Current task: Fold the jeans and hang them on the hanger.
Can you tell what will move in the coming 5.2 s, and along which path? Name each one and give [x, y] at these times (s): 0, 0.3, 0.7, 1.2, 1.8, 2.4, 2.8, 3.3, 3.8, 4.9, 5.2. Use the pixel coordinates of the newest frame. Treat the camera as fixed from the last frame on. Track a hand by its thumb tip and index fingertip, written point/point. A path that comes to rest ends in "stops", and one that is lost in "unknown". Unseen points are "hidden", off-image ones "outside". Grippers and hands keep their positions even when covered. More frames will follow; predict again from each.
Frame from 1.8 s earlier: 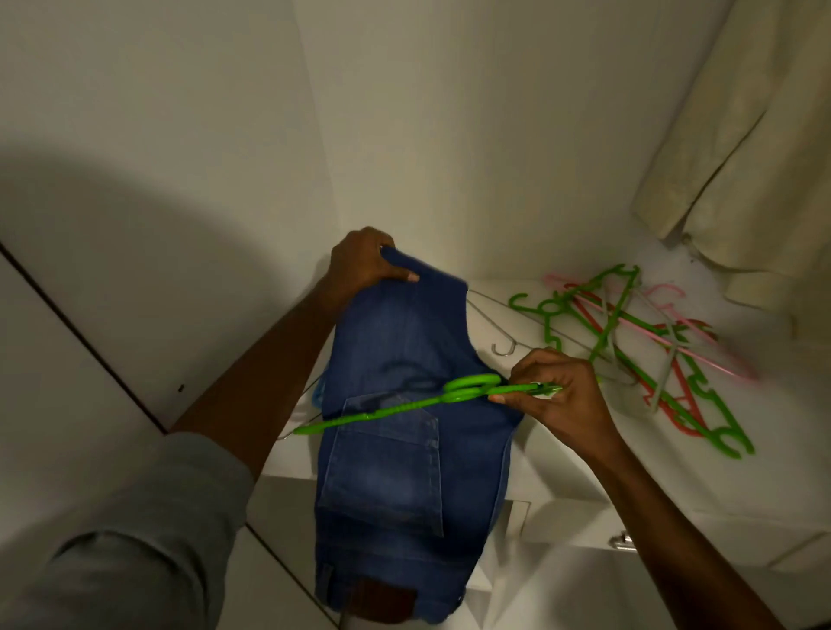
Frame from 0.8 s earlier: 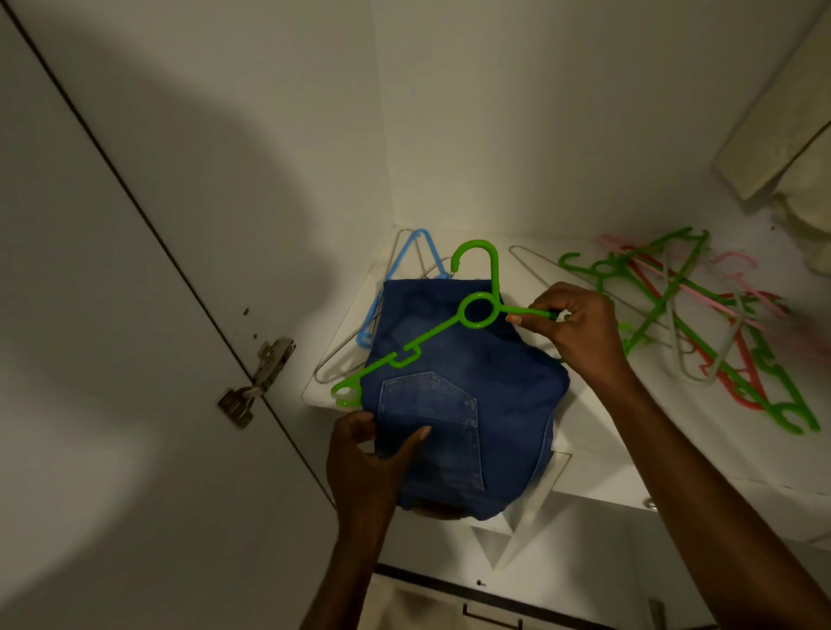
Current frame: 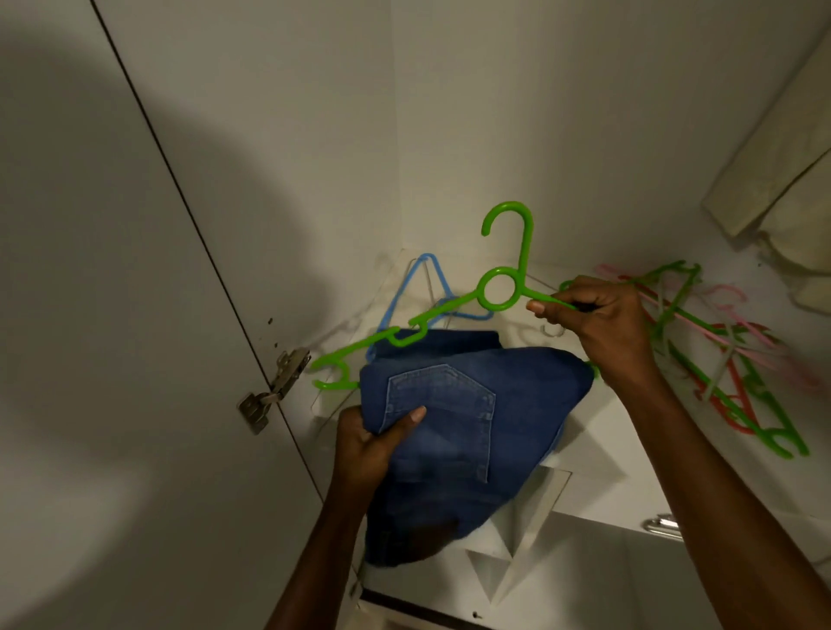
blue jeans: [461, 426] [471, 398] [477, 373] [491, 269] [547, 266] [517, 234] [489, 193] [453, 95] outside outside outside
green plastic hanger: [493, 307] [494, 266] [496, 252] [514, 148] [573, 75] [568, 13] outside outside outside outside outside
left hand: [417, 413]/[412, 407] [429, 353]/[426, 354] [437, 311]/[433, 321] [453, 221]/[445, 244] [512, 253]/[485, 216] [467, 151]/[441, 131] [401, 72]/[378, 40] outside outside unknown
right hand: [531, 306]/[538, 305] [533, 274]/[538, 271] [539, 255]/[547, 260] [561, 146]/[567, 170] [628, 54]/[633, 81] outside/[631, 18] outside outside outside outside outside

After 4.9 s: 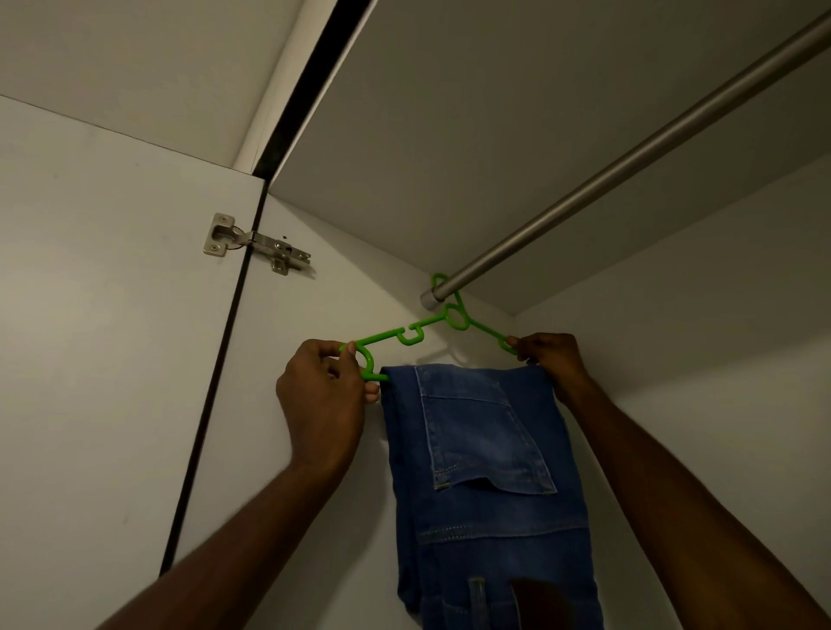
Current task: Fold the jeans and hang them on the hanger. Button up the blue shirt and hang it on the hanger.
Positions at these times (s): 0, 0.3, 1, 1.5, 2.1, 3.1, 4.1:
blue jeans: [491, 500] [490, 520] [479, 516] [457, 514] hidden hidden hidden
left hand: [344, 345]/[345, 349] [347, 356]/[348, 364] [365, 456]/[358, 387] outside unknown
right hand: [508, 345]/[515, 351] [505, 356]/[510, 361] [493, 391]/[500, 369] outside/[420, 613] unknown

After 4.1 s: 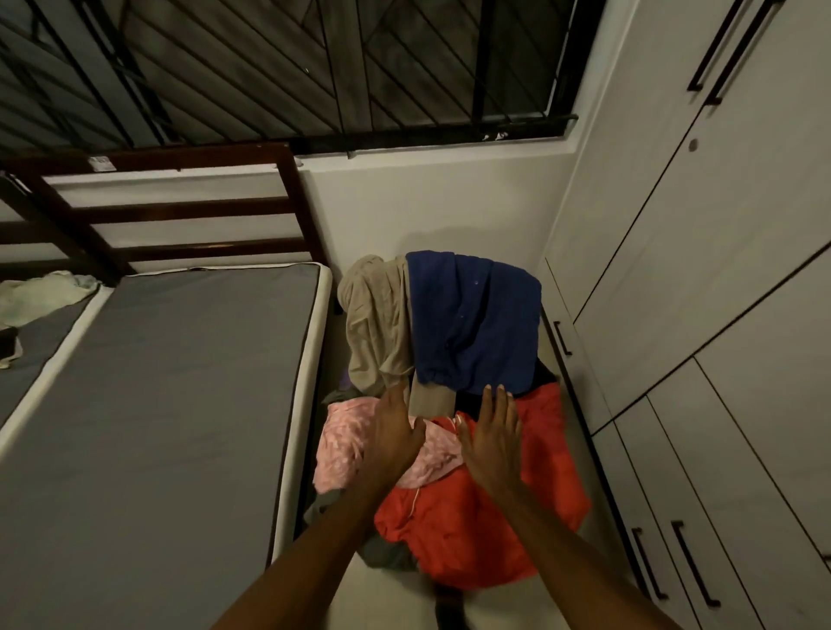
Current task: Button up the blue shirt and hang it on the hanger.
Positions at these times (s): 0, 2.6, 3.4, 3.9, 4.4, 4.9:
dark blue button-up shirt: [473, 322] hidden outside hidden hidden hidden

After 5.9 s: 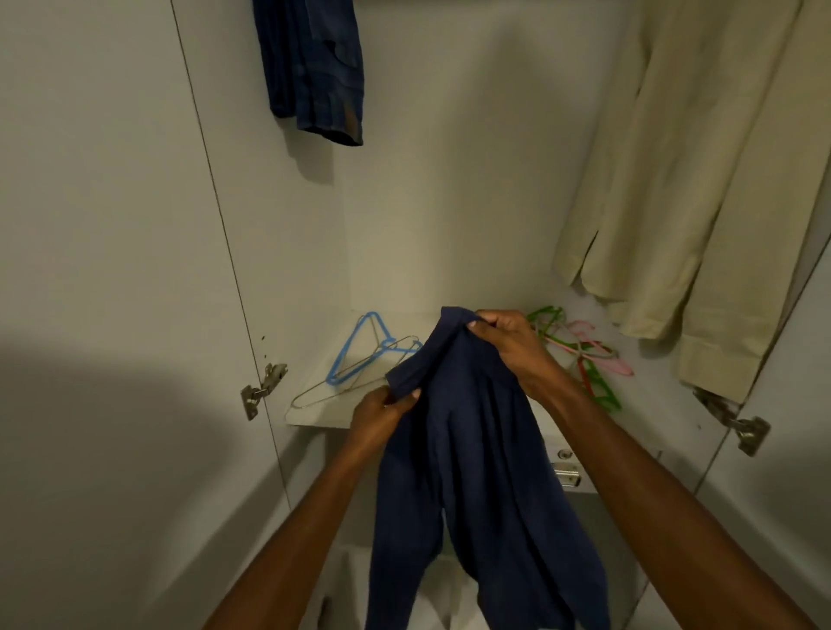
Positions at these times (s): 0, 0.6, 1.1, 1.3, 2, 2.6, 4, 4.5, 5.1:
dark blue button-up shirt: [474, 474] [463, 415] [466, 428] [465, 430] [446, 382] [450, 424] [457, 347] [439, 340] [452, 432]
left hand: [427, 397]/[416, 405] [401, 294]/[377, 322] [392, 369]/[386, 366] [384, 363]/[379, 362] [356, 275]/[361, 270] [465, 281]/[476, 299] [402, 206]/[416, 209] [415, 218]/[414, 216] [416, 341]/[405, 340]
right hand: [474, 322]/[460, 329] [523, 345]/[515, 339] [538, 351]/[530, 347] [538, 341]/[534, 339] [554, 284]/[541, 272] [452, 304]/[440, 286] [500, 280]/[493, 265] [506, 242]/[509, 240] [494, 365]/[492, 361]

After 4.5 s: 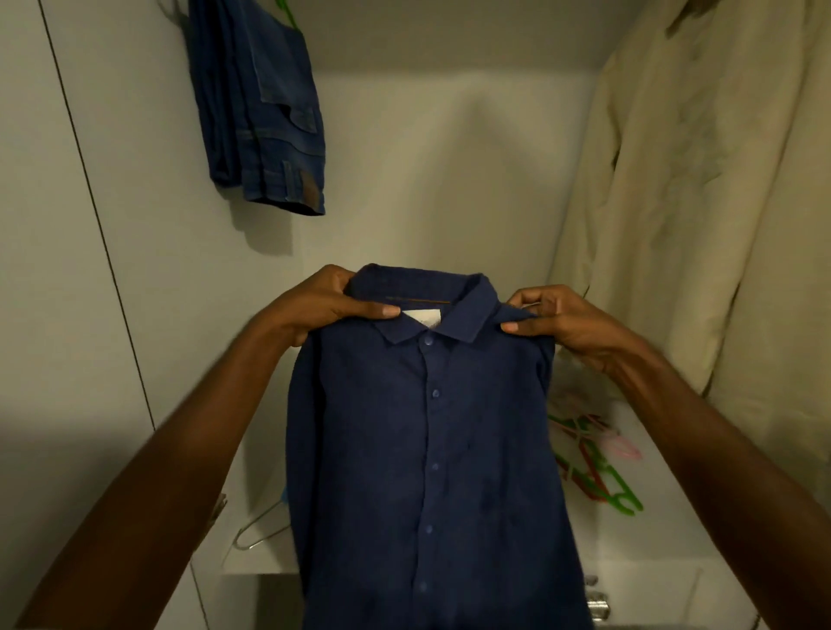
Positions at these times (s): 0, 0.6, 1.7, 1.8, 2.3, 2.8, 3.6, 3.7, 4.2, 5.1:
dark blue button-up shirt: [431, 461] [445, 556] [428, 570] [430, 566] [430, 566] [429, 564] [429, 565] [431, 563] [431, 560] [433, 539]
silver wire hanger: [461, 411] [461, 411] [461, 411] [461, 411] [461, 411] [461, 411] [461, 411] [461, 411] [461, 411] [429, 361]
left hand: [393, 306]/[392, 302] [394, 434]/[381, 433] [426, 478]/[422, 474] [427, 478]/[422, 475] [425, 479]/[422, 471] [425, 475]/[422, 470] [419, 477]/[419, 478] [421, 475]/[421, 476] [396, 451]/[373, 444] [380, 442]/[379, 452]
right hand: [505, 329]/[506, 325] [487, 456]/[484, 451] [439, 481]/[428, 464] [443, 481]/[430, 468] [445, 474]/[434, 468] [444, 471]/[433, 468] [443, 477]/[433, 470] [444, 476]/[434, 470] [456, 440]/[450, 441] [432, 368]/[425, 368]

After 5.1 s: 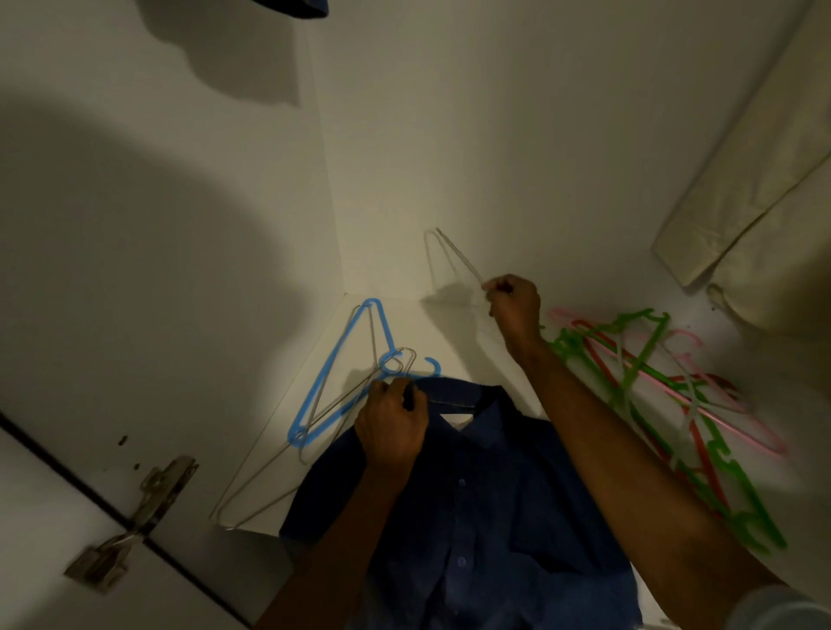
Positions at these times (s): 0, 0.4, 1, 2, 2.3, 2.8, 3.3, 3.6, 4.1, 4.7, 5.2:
dark blue button-up shirt: [465, 522] [467, 518] [469, 537] [452, 528] [457, 531] [488, 557] [489, 566] [489, 581] [484, 583] [472, 600] [468, 592]
silver wire hanger: [488, 291] [479, 255] [489, 291] [465, 373] [474, 397] [483, 427] [475, 410] [471, 422] [480, 399] [464, 447] [464, 447]
left hand: [409, 388]/[408, 401] [420, 388]/[413, 398] [402, 371]/[403, 380] [394, 339]/[396, 336] [399, 338]/[403, 328] [458, 330]/[459, 328] [431, 394]/[411, 417] [472, 448]/[427, 478] [509, 563]/[491, 552] [465, 489]/[452, 490] [461, 493]/[465, 488]
right hand: [492, 292]/[481, 292] [499, 237]/[488, 240] [521, 261]/[508, 264] [502, 363]/[496, 362] [520, 406]/[515, 408] [500, 430]/[508, 427] [477, 387]/[467, 383] [473, 397]/[474, 400] [465, 371]/[475, 372] [492, 415]/[493, 413] [470, 506]/[485, 498]

